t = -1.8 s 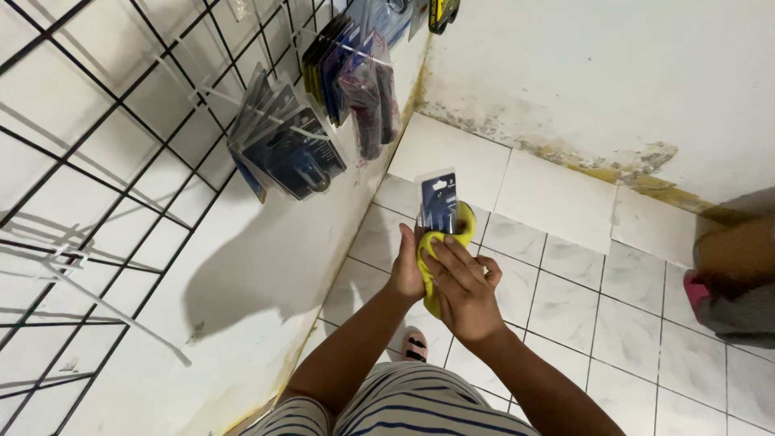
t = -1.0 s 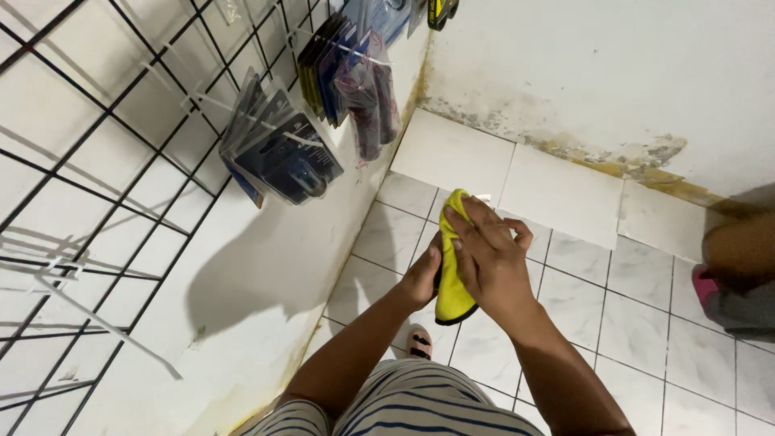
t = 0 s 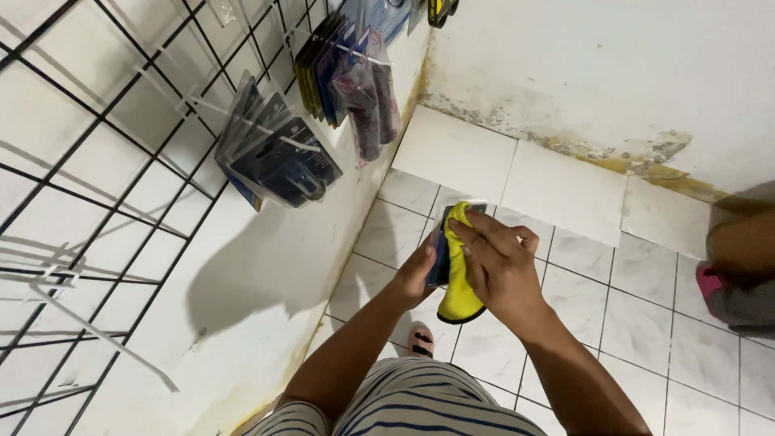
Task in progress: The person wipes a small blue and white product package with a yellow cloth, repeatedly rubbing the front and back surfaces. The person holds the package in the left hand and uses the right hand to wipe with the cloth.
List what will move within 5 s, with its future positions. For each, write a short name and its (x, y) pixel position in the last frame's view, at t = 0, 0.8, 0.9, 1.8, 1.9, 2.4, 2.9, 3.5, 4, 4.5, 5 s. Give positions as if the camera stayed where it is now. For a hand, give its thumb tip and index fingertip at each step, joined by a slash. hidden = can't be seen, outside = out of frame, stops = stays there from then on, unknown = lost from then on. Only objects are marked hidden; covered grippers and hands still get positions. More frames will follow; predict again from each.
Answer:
blue and white blister package: (449, 242) (452, 248) (452, 245) (455, 262) (454, 266) (451, 256) (448, 239) (448, 242) (422, 226) (425, 226) (416, 222)
yellow cloth with black trim: (461, 269) (480, 272) (478, 271) (477, 267) (476, 270) (479, 268) (471, 283) (477, 277) (485, 285) (464, 240) (466, 232)
left hand: (424, 248)/(447, 222) (424, 249)/(451, 226) (422, 248)/(450, 225) (455, 300)/(465, 265) (453, 304)/(463, 265) (450, 288)/(458, 244) (447, 277)/(445, 234) (442, 269)/(443, 230) (422, 257)/(433, 207) (442, 273)/(433, 255) (421, 244)/(422, 226)
right hand: (465, 245)/(449, 222) (493, 238)/(470, 217) (488, 244)/(468, 223) (453, 243)/(447, 233) (454, 244)/(445, 236) (466, 230)/(461, 218) (484, 233)/(482, 218) (483, 235)/(483, 222) (503, 280)/(497, 243) (472, 243)/(496, 255) (445, 326)/(469, 287)

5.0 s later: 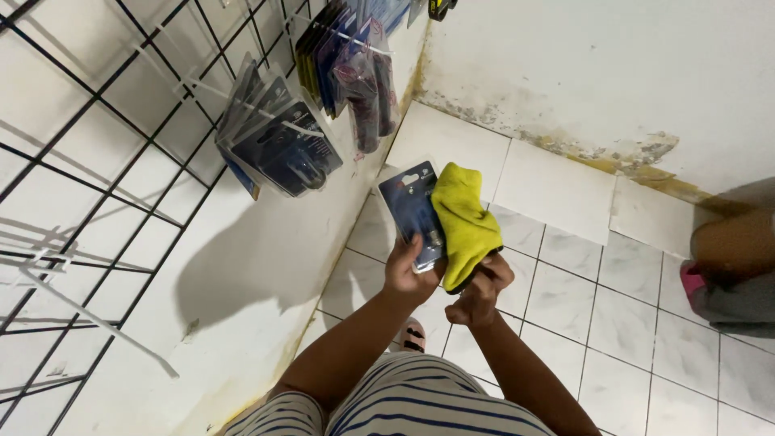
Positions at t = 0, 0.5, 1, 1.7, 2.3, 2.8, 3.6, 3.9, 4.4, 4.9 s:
blue and white blister package: (415, 214) (426, 216) (440, 226) (458, 239) (438, 236) (438, 221) (442, 212) (457, 224) (450, 214) (435, 201)
yellow cloth with black trim: (465, 225) (491, 241) (495, 298) (483, 282) (468, 260) (453, 262) (442, 262) (447, 255) (439, 257) (434, 253)
left hand: (420, 236)/(420, 218) (396, 223)/(422, 189) (403, 218)/(451, 203) (453, 279)/(440, 239) (411, 222)/(445, 216) (430, 259)/(433, 227) (397, 220)/(436, 189) (415, 232)/(444, 236) (412, 250)/(433, 225) (394, 226)/(415, 225)
right hand: (442, 319)/(467, 280) (546, 237)/(541, 237) (548, 264)/(526, 265) (470, 313)/(473, 274) (448, 280)/(463, 244) (442, 273)/(450, 240) (421, 273)/(428, 259) (438, 252)/(439, 241) (421, 282)/(418, 258) (412, 275)/(415, 254)

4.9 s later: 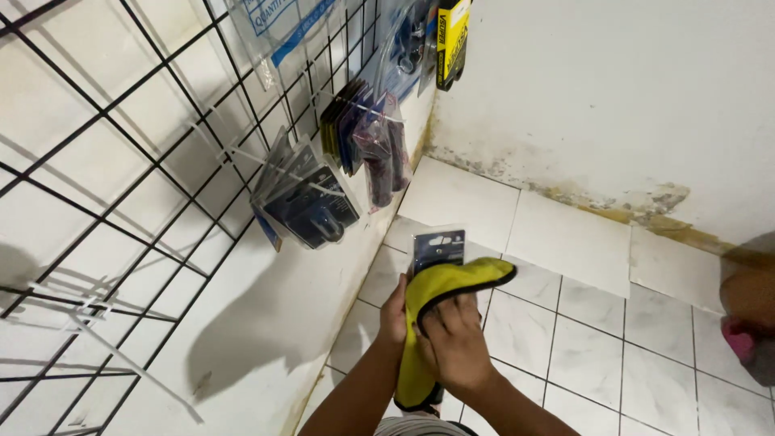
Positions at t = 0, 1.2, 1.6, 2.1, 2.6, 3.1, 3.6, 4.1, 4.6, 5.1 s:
blue and white blister package: (437, 257) (443, 224) (423, 226) (426, 235) (433, 245) (427, 249) (425, 250) stops
yellow cloth with black trim: (436, 309) (436, 266) (418, 278) (418, 283) (435, 294) (429, 296) (428, 298) (428, 299) (417, 295) (424, 303)
left hand: (399, 282)/(419, 281) (409, 254)/(434, 255) (392, 253)/(413, 251) (398, 264)/(412, 249) (399, 260)/(428, 257) (395, 273)/(424, 267) (396, 273)/(422, 265) (406, 281)/(440, 271) (398, 282)/(433, 270) (393, 273)/(419, 242)
right hand: (415, 332)/(418, 311) (430, 276)/(427, 262) (410, 282)/(410, 271) (411, 292)/(408, 272) (429, 315)/(425, 307) (415, 319)/(419, 302) (420, 312)/(422, 301) (419, 283)/(426, 266) (406, 287)/(415, 265) (419, 297)/(441, 260)

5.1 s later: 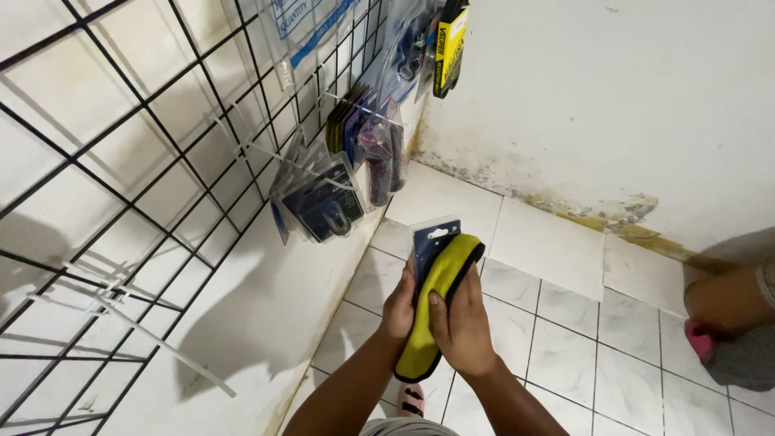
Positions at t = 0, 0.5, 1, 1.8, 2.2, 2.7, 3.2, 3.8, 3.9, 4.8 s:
blue and white blister package: (434, 248) (436, 264) (441, 264) (461, 250) (465, 264) (464, 262) (463, 267) (468, 279) (468, 280) (473, 287)
yellow cloth with black trim: (438, 303) (450, 309) (455, 300) (454, 313) (476, 296) (463, 312) (463, 308) (473, 317) (473, 315) (481, 320)
left hand: (407, 272)/(431, 242) (406, 273)/(437, 268) (435, 292)/(435, 252) (442, 285)/(419, 241) (450, 301)/(438, 252) (443, 293)/(429, 247) (443, 304)/(429, 259) (448, 314)/(435, 266) (447, 313)/(433, 265) (451, 322)/(439, 274)
right hand: (433, 297)/(455, 259) (458, 294)/(450, 283) (466, 268)/(466, 243) (475, 287)/(480, 265) (504, 251)/(505, 242) (492, 270)/(483, 267) (492, 271)/(485, 268) (504, 287)/(491, 274) (501, 286)/(489, 273) (511, 292)/(499, 279)

